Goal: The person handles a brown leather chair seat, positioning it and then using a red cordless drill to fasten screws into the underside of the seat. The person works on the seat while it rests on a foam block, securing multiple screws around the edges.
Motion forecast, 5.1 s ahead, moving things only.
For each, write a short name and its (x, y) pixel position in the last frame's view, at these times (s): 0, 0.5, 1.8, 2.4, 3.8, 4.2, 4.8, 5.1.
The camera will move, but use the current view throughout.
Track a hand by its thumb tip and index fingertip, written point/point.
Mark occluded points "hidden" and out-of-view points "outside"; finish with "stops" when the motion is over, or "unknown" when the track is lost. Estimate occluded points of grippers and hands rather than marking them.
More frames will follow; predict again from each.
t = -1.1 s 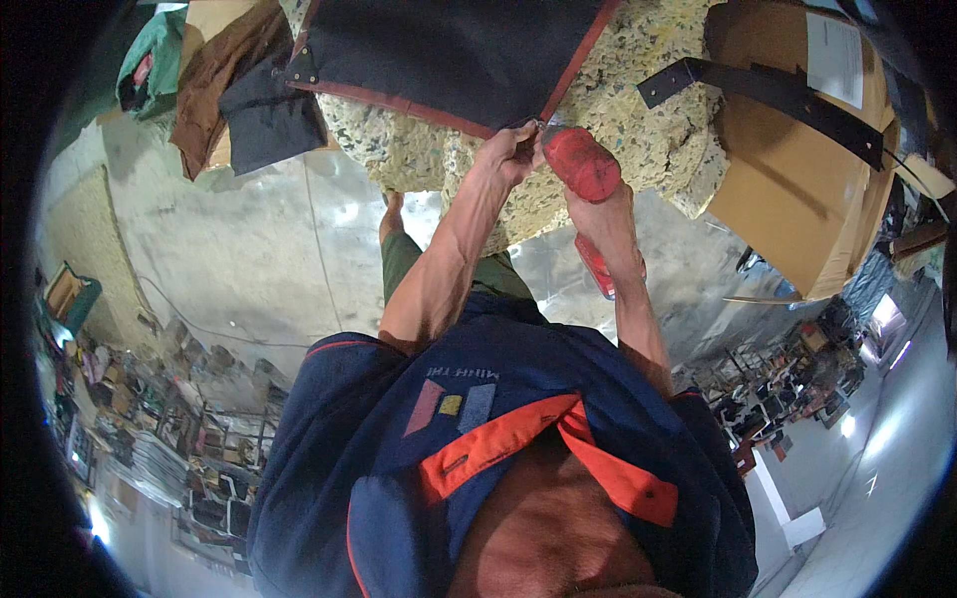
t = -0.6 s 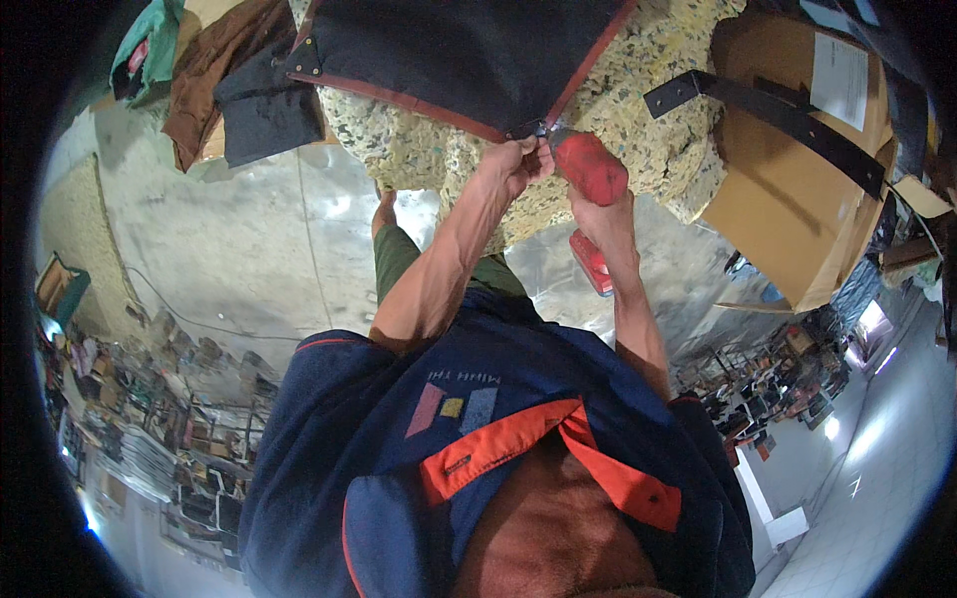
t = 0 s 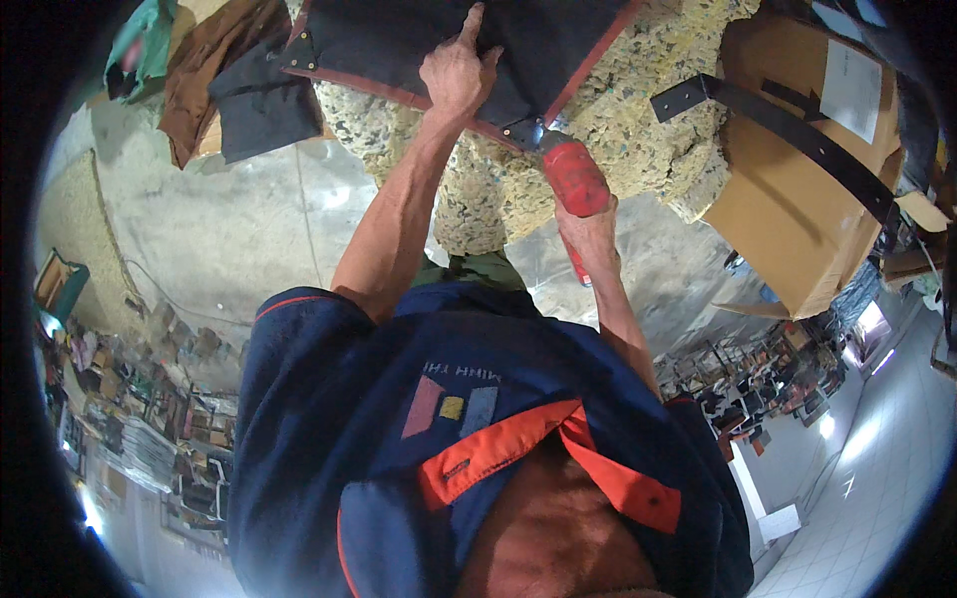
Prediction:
red cordless drill: (577, 187) (578, 182) (569, 158) (571, 218) (566, 225) (576, 207) (574, 184) (573, 178)
left hand: (496, 49)/(475, 9) (503, 53)/(481, 9) (492, 87)/(491, 75) (519, 128)/(520, 142) (528, 148)/(545, 149) (526, 145)/(539, 149) (515, 145)/(524, 139) (518, 144)/(525, 142)
right hand: (556, 190)/(566, 184) (559, 184)/(570, 170) (558, 166)/(574, 158) (545, 218)/(549, 223) (545, 231)/(564, 225) (556, 213)/(569, 210) (560, 192)/(574, 189) (556, 186)/(570, 183)

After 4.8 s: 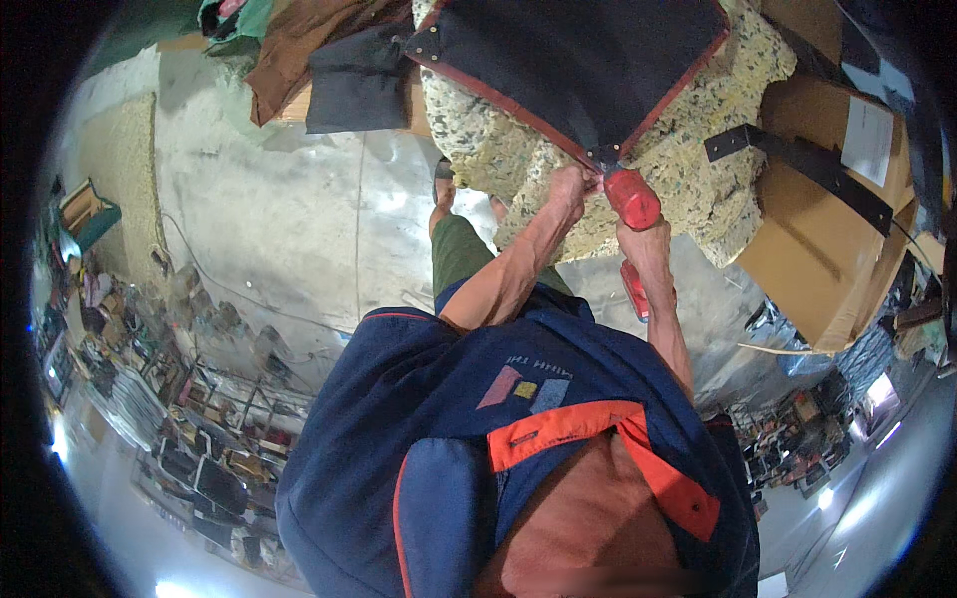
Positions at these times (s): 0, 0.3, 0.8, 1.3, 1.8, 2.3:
brown leather chair seat with black underside: (576, 52) (576, 52) (576, 52) (588, 20) (483, 35) (266, 301)
red cordless drill: (634, 209) (634, 204) (648, 224) (673, 179) (668, 138) (655, 91)
left hand: (586, 170)/(594, 165) (588, 169)/(594, 169) (612, 144)/(613, 157) (528, 81)/(526, 94) (413, 106)/(400, 102) (295, 329)/(279, 320)
right hand: (623, 214)/(633, 214) (619, 208)/(630, 209) (637, 231)/(646, 219) (660, 194)/(685, 171) (658, 147)/(680, 134) (623, 123)/(640, 106)

